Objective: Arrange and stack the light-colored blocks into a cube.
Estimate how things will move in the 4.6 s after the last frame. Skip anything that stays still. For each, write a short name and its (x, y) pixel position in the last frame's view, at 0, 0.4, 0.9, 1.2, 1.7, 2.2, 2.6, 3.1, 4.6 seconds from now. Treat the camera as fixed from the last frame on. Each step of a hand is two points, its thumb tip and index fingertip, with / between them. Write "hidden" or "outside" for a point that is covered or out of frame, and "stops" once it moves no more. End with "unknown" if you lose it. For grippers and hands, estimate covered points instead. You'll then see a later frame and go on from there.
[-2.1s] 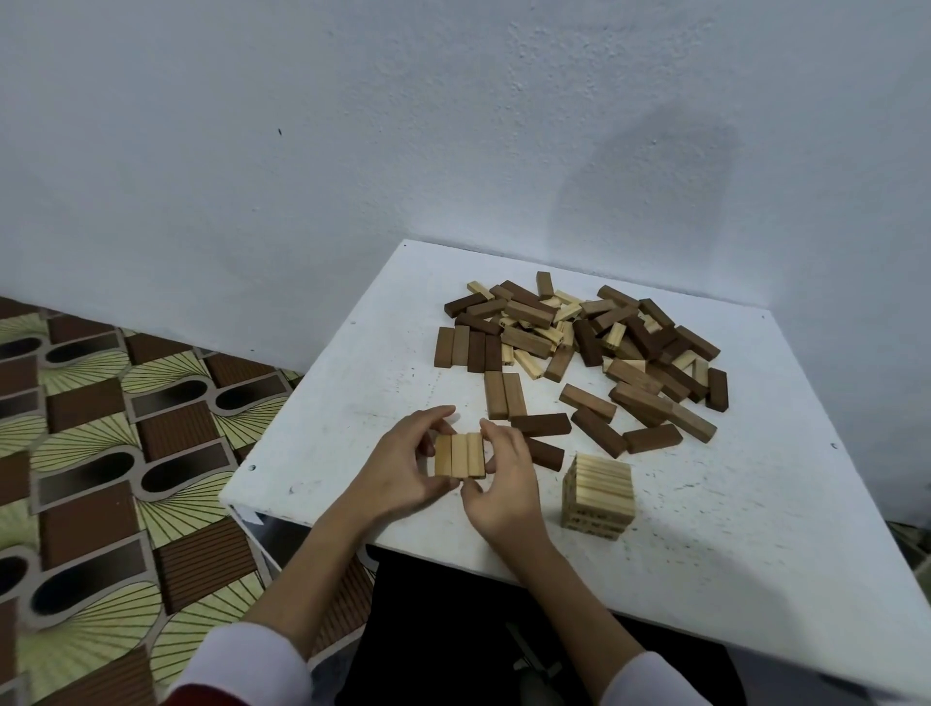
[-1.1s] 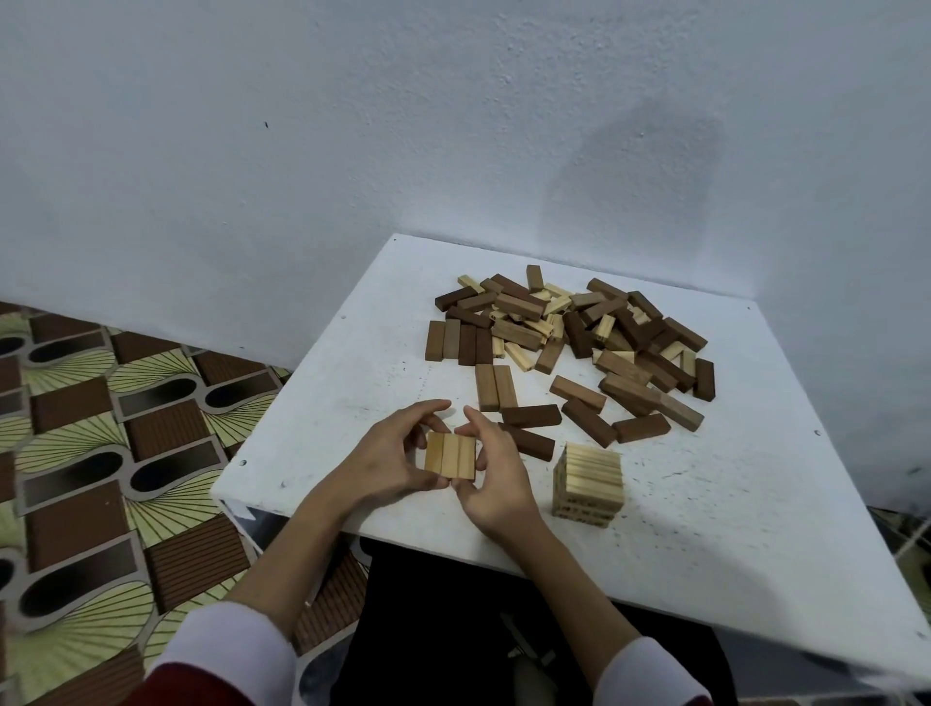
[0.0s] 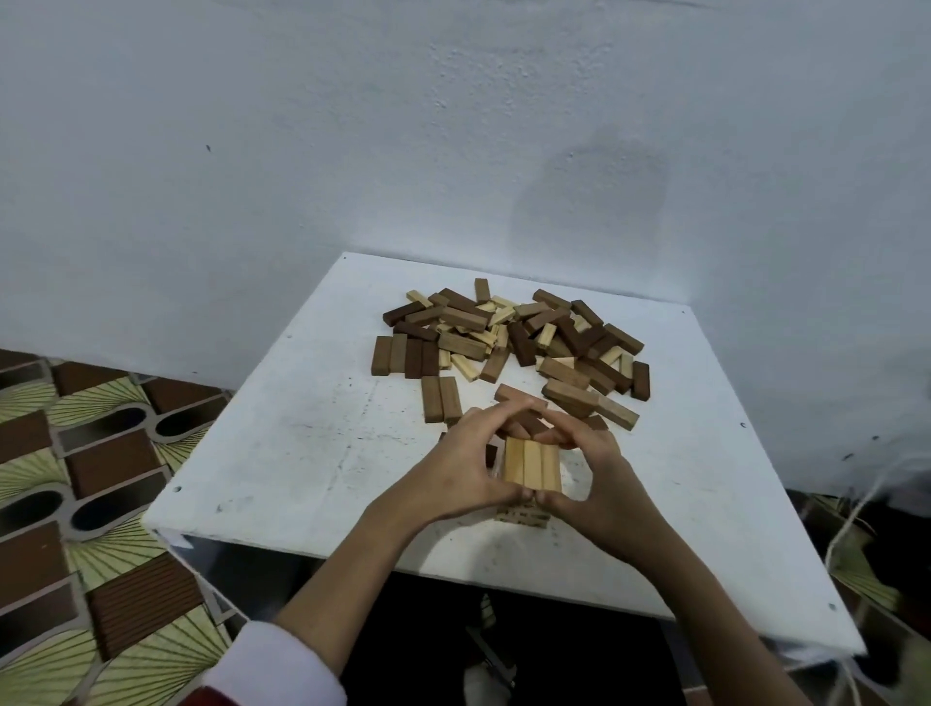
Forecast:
left hand: (531, 487)/(542, 396) (534, 506)/(528, 406) (532, 499)/(528, 406) (539, 477)/(521, 401) (522, 472)/(511, 422) (524, 473)/(509, 421) (522, 474)/(507, 422) (523, 473)/(510, 422) (449, 357)/(450, 361)
right hand: (529, 491)/(537, 401) (521, 502)/(543, 409) (529, 497)/(542, 410) (534, 462)/(548, 408) (574, 478)/(556, 437) (577, 475)/(555, 434) (577, 477)/(559, 433) (574, 478)/(559, 434) (464, 385)/(468, 371)

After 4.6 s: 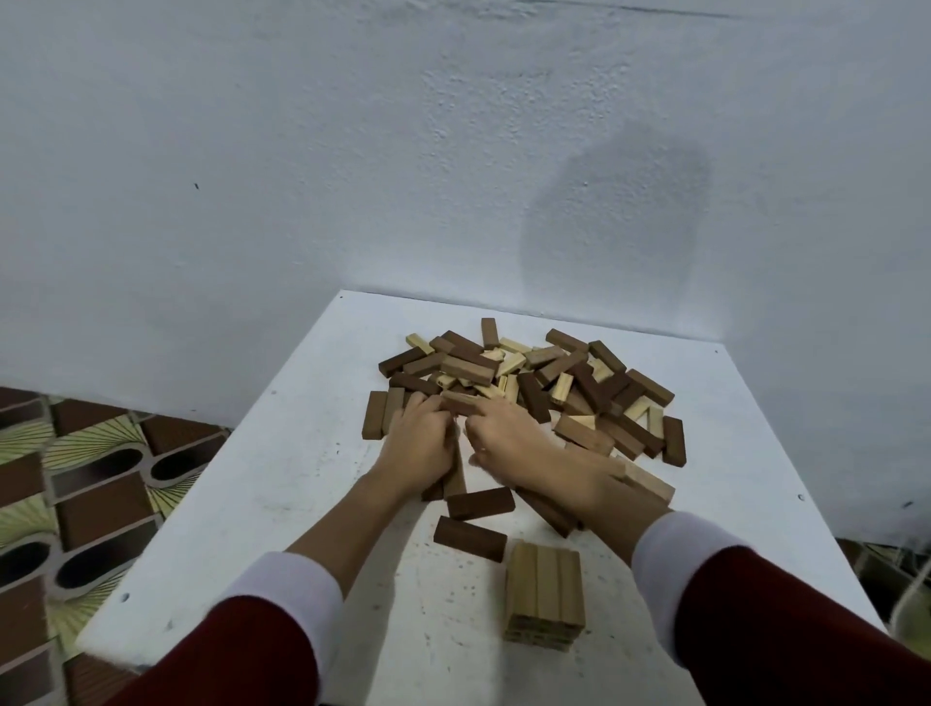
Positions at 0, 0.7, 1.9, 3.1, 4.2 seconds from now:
row of three light wooden blocks: hidden hidden (487, 415) (377, 537) (373, 537)
left hand: (449, 419)/(452, 421) (465, 432)/(455, 414) (500, 440)/(483, 377) (364, 561)/(376, 490) (373, 561)/(374, 481)
right hand: (468, 450)/(472, 432) (513, 386)/(499, 386) (495, 438)/(507, 431) (408, 532)/(403, 493) (415, 568)/(403, 504)

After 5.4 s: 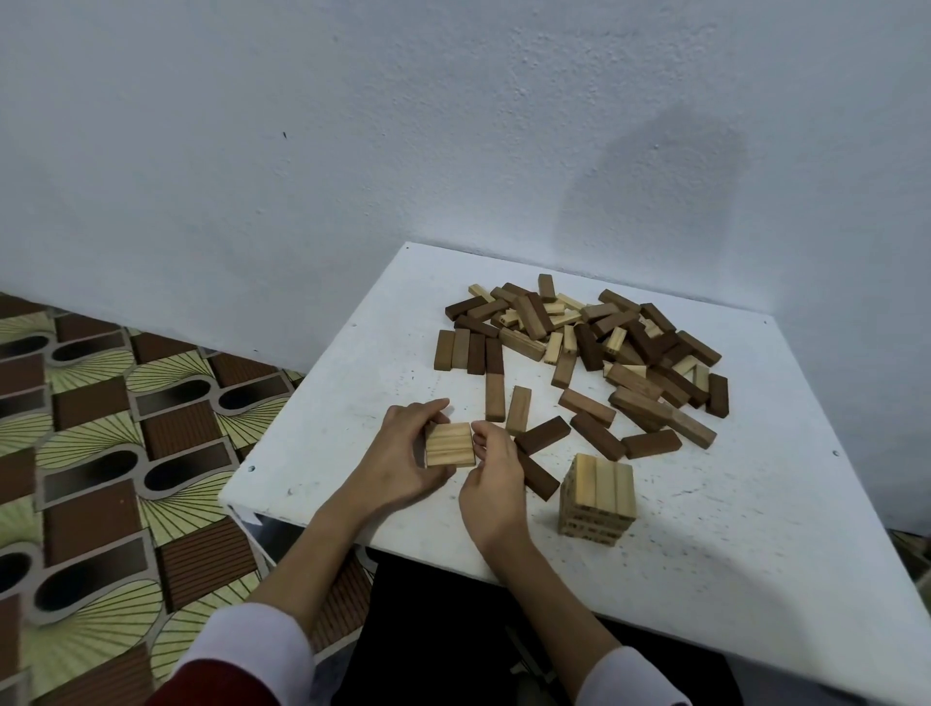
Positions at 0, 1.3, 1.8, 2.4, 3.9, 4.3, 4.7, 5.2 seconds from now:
row of three light wooden blocks: (451, 444) (554, 437) (610, 478) stops
left hand: (453, 462)/(452, 399) (548, 468)/(551, 375) (612, 508)/(643, 409) (609, 518)/(620, 412) (593, 475)/(613, 455) (590, 506)/(586, 439) stops
right hand: (483, 478)/(469, 424) (559, 471)/(568, 390) (611, 509)/(620, 427) (599, 513)/(613, 432) (619, 511)/(632, 441) (622, 508)/(635, 440) (624, 504)/(635, 441) (613, 511)/(629, 445)

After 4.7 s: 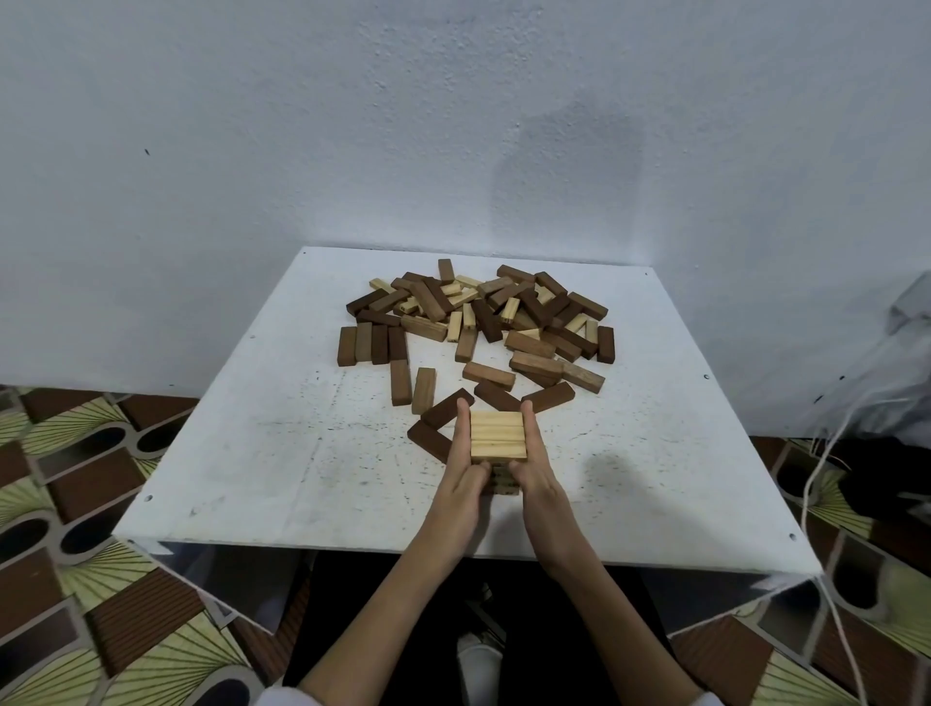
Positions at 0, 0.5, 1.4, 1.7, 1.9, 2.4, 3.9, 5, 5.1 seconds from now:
left hand: (484, 462)/(476, 401) (486, 468)/(475, 406) (483, 466)/(471, 405) (481, 461)/(472, 402) (481, 458)/(469, 400) (454, 450)/(446, 383) (458, 337)/(456, 320) (361, 456)/(363, 417) (357, 462)/(359, 414)
right hand: (512, 454)/(522, 396) (504, 462)/(518, 401) (503, 457)/(522, 400) (511, 457)/(523, 396) (511, 457)/(522, 398) (538, 433)/(543, 378) (467, 317)/(468, 301) (368, 451)/(349, 404) (369, 460)/(346, 416)

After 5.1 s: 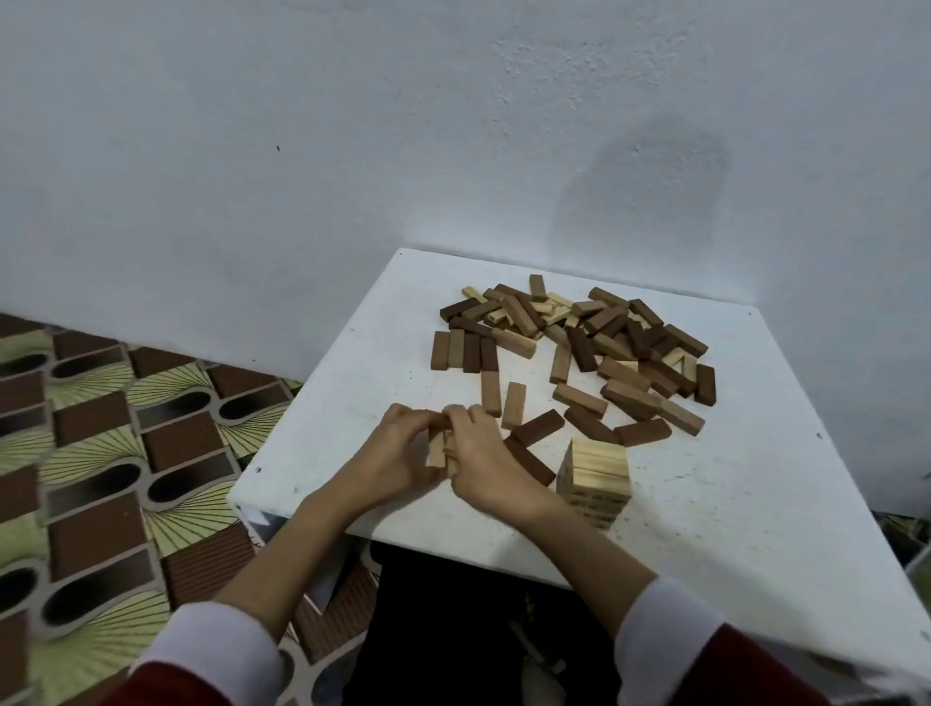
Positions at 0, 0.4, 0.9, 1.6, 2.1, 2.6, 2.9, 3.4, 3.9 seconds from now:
row of three light wooden blocks: (442, 448) (458, 446) (455, 447) (453, 454) (451, 456) (451, 457) (451, 458) (451, 430) (596, 444)
left hand: (447, 467)/(453, 420) (448, 457)/(450, 414) (461, 473)/(449, 405) (452, 474)/(449, 404) (448, 477)/(451, 405) (449, 480)/(451, 407) (449, 483)/(451, 411) (455, 461)/(446, 379) (595, 474)/(594, 375)
right hand: (459, 468)/(440, 420) (481, 462)/(475, 415) (477, 443)/(477, 409) (465, 478)/(466, 421) (461, 477)/(462, 418) (456, 476)/(461, 418) (456, 476)/(460, 419) (460, 450)/(454, 382) (593, 474)/(604, 391)

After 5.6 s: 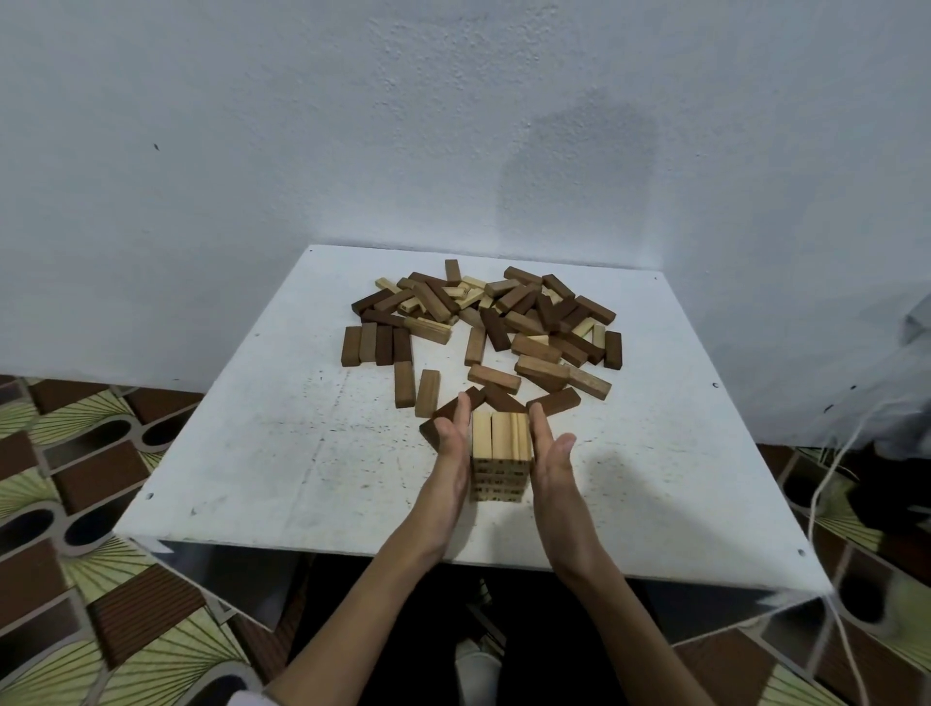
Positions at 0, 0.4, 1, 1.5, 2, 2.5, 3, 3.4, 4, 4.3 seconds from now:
pair of light wooden blocks: hidden hidden hidden hidden hidden hidden (426, 317) (418, 293) (439, 307) (377, 394)
single light wooden block: hidden hidden hidden hidden hidden hidden (599, 335) (583, 326) (478, 296) (391, 350)
dark brown wooden block: (431, 434) (431, 434) (436, 434) (440, 434) (419, 412) stops

